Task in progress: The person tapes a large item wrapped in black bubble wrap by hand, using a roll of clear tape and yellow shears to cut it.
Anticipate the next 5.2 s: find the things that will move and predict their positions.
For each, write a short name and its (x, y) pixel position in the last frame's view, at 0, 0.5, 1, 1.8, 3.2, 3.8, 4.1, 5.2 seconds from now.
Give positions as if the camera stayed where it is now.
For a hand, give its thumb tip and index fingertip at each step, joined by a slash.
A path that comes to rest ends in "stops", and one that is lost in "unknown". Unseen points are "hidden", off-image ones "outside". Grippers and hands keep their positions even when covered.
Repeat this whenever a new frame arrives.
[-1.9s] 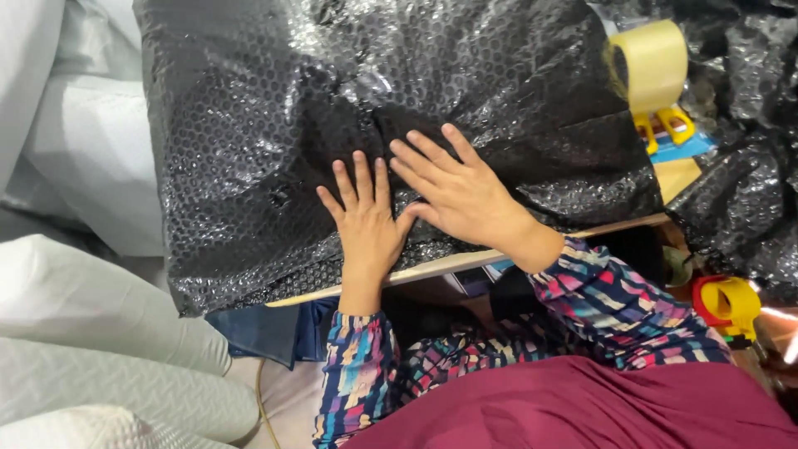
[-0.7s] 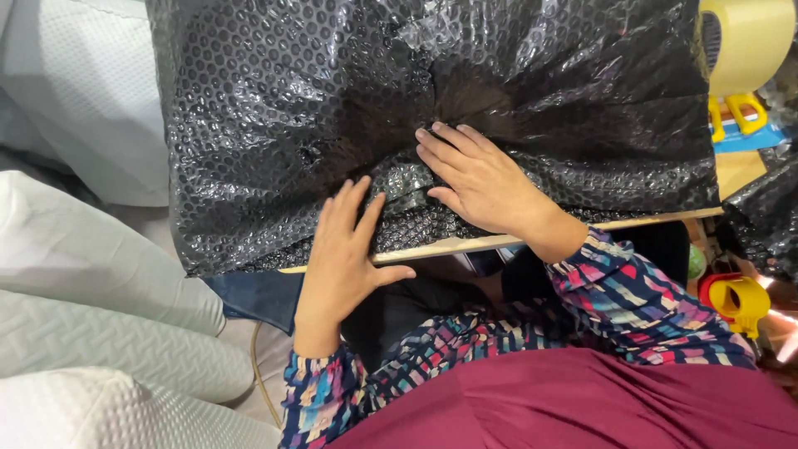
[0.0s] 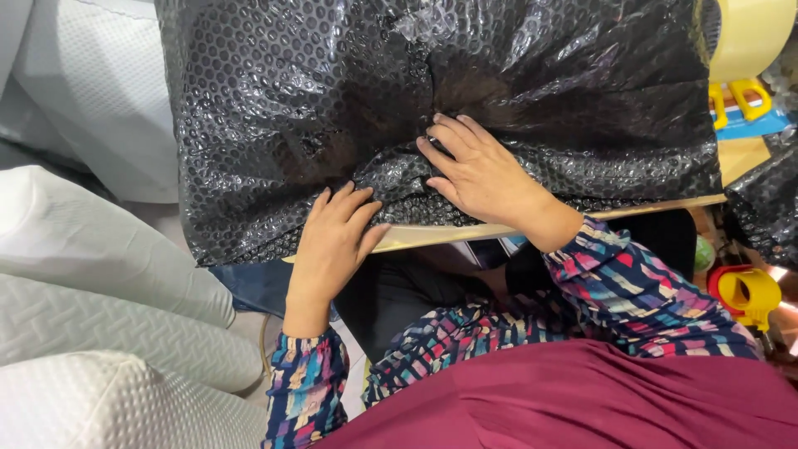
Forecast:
black bubble-wrapped package: (434, 81) (434, 73) (437, 63) (444, 73) (440, 59) (451, 56) (450, 59) (440, 50)
left hand: (389, 227)/(380, 203) (361, 190)/(362, 181) (358, 181)/(359, 172) (378, 214)/(374, 194) (177, 225)/(186, 222) (174, 198)/(149, 182) (374, 189)/(353, 160) (393, 169)/(396, 155)
right hand: (426, 182)/(422, 145) (430, 221)/(423, 147) (482, 189)/(448, 162) (394, 195)/(393, 187) (400, 165)/(393, 167) (418, 163)/(408, 158) (420, 157)/(404, 150) (510, 140)/(501, 126)

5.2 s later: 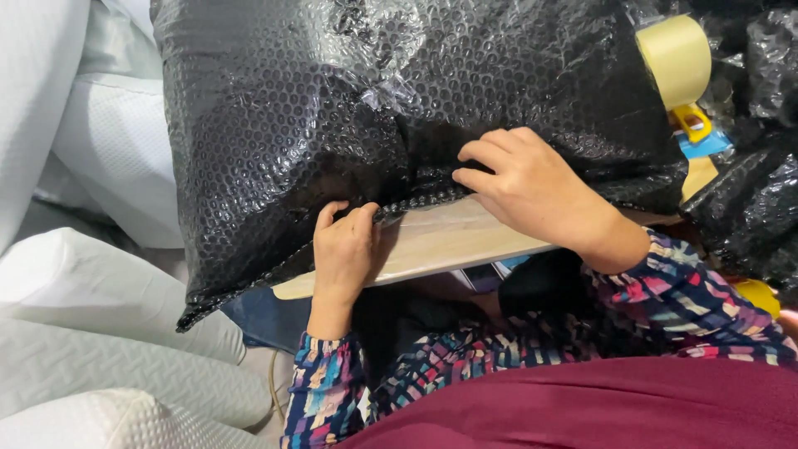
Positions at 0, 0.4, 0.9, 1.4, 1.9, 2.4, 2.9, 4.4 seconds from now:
black bubble-wrapped package: (405, 106) (400, 99) (404, 99) (404, 107) (397, 123) (397, 128) (402, 123) (400, 134)
roll of clear tape: (676, 60) (676, 60) (676, 60) (676, 60) (676, 60) (676, 60) (676, 60) (486, 210)
left hand: (374, 219)/(375, 207) (365, 208)/(369, 195) (380, 185)/(358, 182) (406, 220)/(387, 195) (402, 237)/(409, 203) (401, 231)/(418, 211) (440, 268)/(439, 220) (495, 223)/(459, 172)
right hand: (474, 187)/(464, 177) (472, 154)/(469, 160) (470, 160)/(459, 141) (441, 225)/(418, 198) (512, 232)/(498, 182) (588, 214)/(563, 198) (620, 194)/(614, 169) (506, 236)/(522, 204)

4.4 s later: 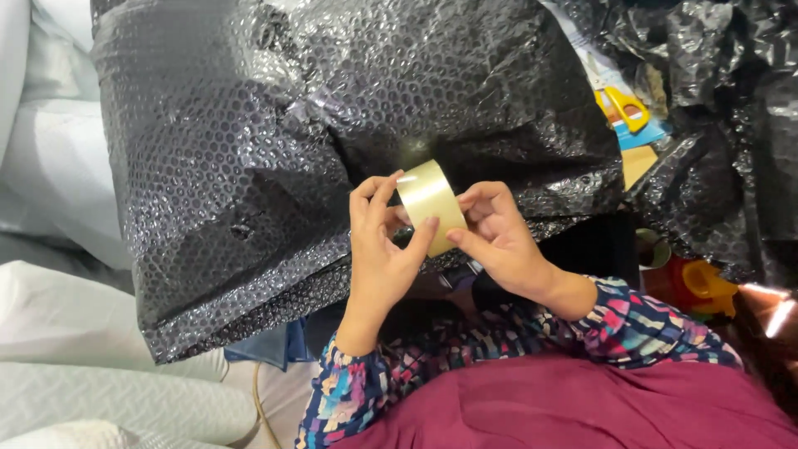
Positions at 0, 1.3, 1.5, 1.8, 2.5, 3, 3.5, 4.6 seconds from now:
roll of clear tape: (431, 208) (436, 225) (435, 227) (435, 229) (434, 232) (434, 234) (434, 234) (441, 232)
left hand: (436, 222)/(399, 173) (449, 236)/(410, 181) (450, 242)/(408, 182) (456, 247)/(407, 187) (457, 254)/(407, 197) (456, 257)/(408, 209) (455, 257)/(411, 218) (440, 202)/(397, 177)
right hand: (452, 233)/(465, 200) (427, 203)/(431, 208) (428, 203)/(430, 207) (427, 202)/(430, 206) (425, 201)/(432, 211) (426, 197)/(433, 208) (421, 194)/(429, 204) (427, 190)/(428, 198)

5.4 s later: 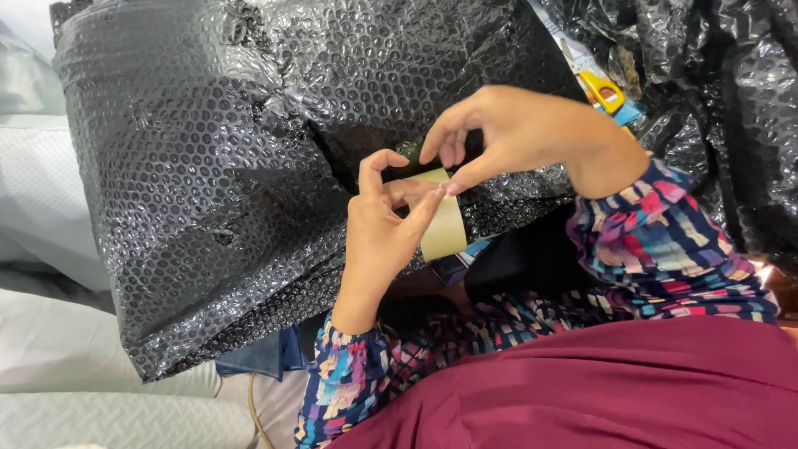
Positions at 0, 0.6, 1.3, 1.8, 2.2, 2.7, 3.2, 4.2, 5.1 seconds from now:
yellow-handled shears: (596, 85) (579, 77) (590, 65) (513, 178) (512, 181) (498, 182) (494, 184) (492, 183) (563, 85)
left hand: (440, 194)/(404, 165) (429, 179)/(395, 161) (431, 176)/(404, 162) (430, 177)/(405, 163) (429, 178)/(407, 165) (431, 179)/(410, 164) (433, 180)/(412, 167) (431, 178)/(409, 166) (419, 178)/(404, 161)
right hand: (452, 188)/(434, 162) (588, 98)/(598, 98) (609, 87)/(620, 83) (536, 194)/(518, 158) (541, 192)/(515, 161) (529, 191)/(500, 166) (526, 193)/(495, 172) (519, 186)/(491, 170) (553, 118)/(557, 82)

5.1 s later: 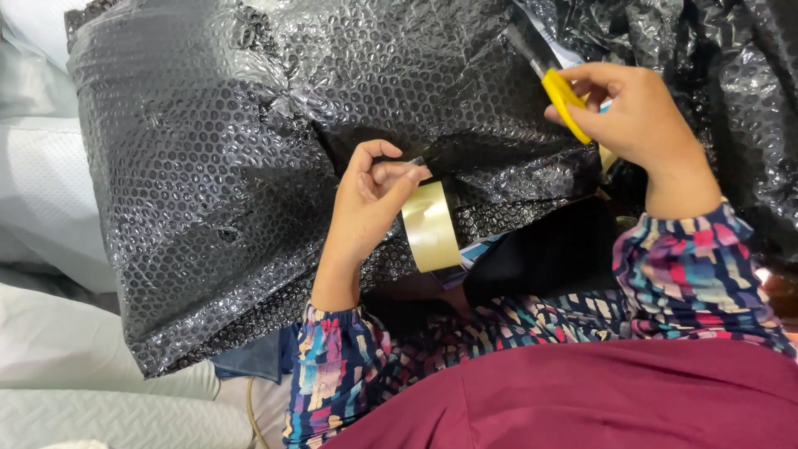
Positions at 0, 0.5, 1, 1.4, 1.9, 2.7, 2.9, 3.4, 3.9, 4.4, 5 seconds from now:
roll of clear tape: (430, 227) (430, 227) (430, 227) (430, 227) (430, 227) (590, 48) (577, 11) (562, 25) (554, 31) stops
yellow-handled shears: (555, 85) (605, 63) (522, 187) (564, 89) (587, 101) stops
small piece of clear tape: (416, 163) (428, 175) (426, 173) (420, 167) (419, 160) (423, 156) (438, 155) (451, 153) (426, 161) (396, 143) (309, 172)
left hand: (418, 174)/(403, 158) (428, 183)/(420, 169) (425, 181)/(418, 167) (420, 173)/(415, 164) (419, 169)/(414, 158) (419, 161)/(412, 148) (433, 160)/(425, 144) (444, 158)/(426, 137) (431, 175)/(402, 151) (334, 179)/(315, 154) (362, 205)/(338, 171)
right hand: (547, 118)/(551, 85) (586, 79)/(605, 65) (506, 205)/(531, 165) (558, 98)/(582, 106) (513, 194)/(513, 175) (605, 100)/(655, 74) (587, 38)/(621, 10) (569, 61)/(580, 37) (434, 156)/(434, 162) (412, 131)/(403, 129) (312, 156)/(317, 161)

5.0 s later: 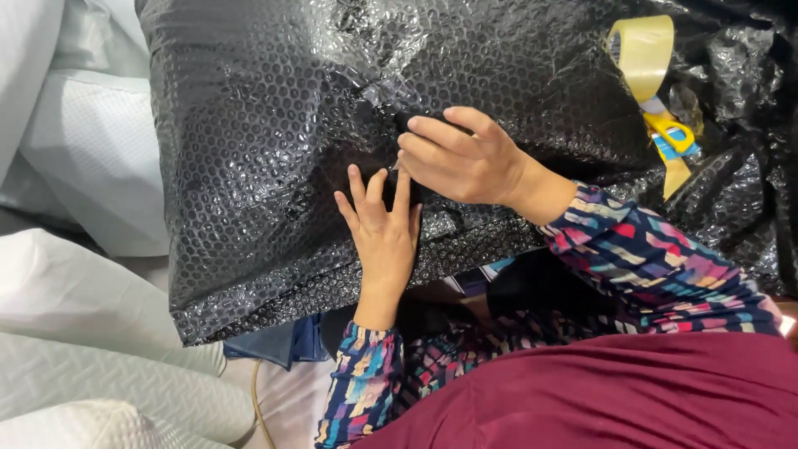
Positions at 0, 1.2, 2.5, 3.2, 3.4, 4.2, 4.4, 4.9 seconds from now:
roll of clear tape: (641, 55) (641, 55) (661, 50) (657, 122) (545, 196) (489, 222) stops
left hand: (417, 202)/(404, 166) (415, 208)/(406, 170) (640, 97)/(642, 68) (640, 174)/(613, 95) (550, 228)/(521, 163) (491, 241)/(469, 202) (490, 241)/(469, 203) (483, 235)/(476, 211)
right hand: (399, 148)/(403, 154) (407, 149)/(405, 141) (652, 77)/(701, 9) (656, 171)/(715, 89) (561, 243)/(582, 166) (494, 219)/(495, 208) (494, 214)/(494, 211) (495, 216)/(491, 216)

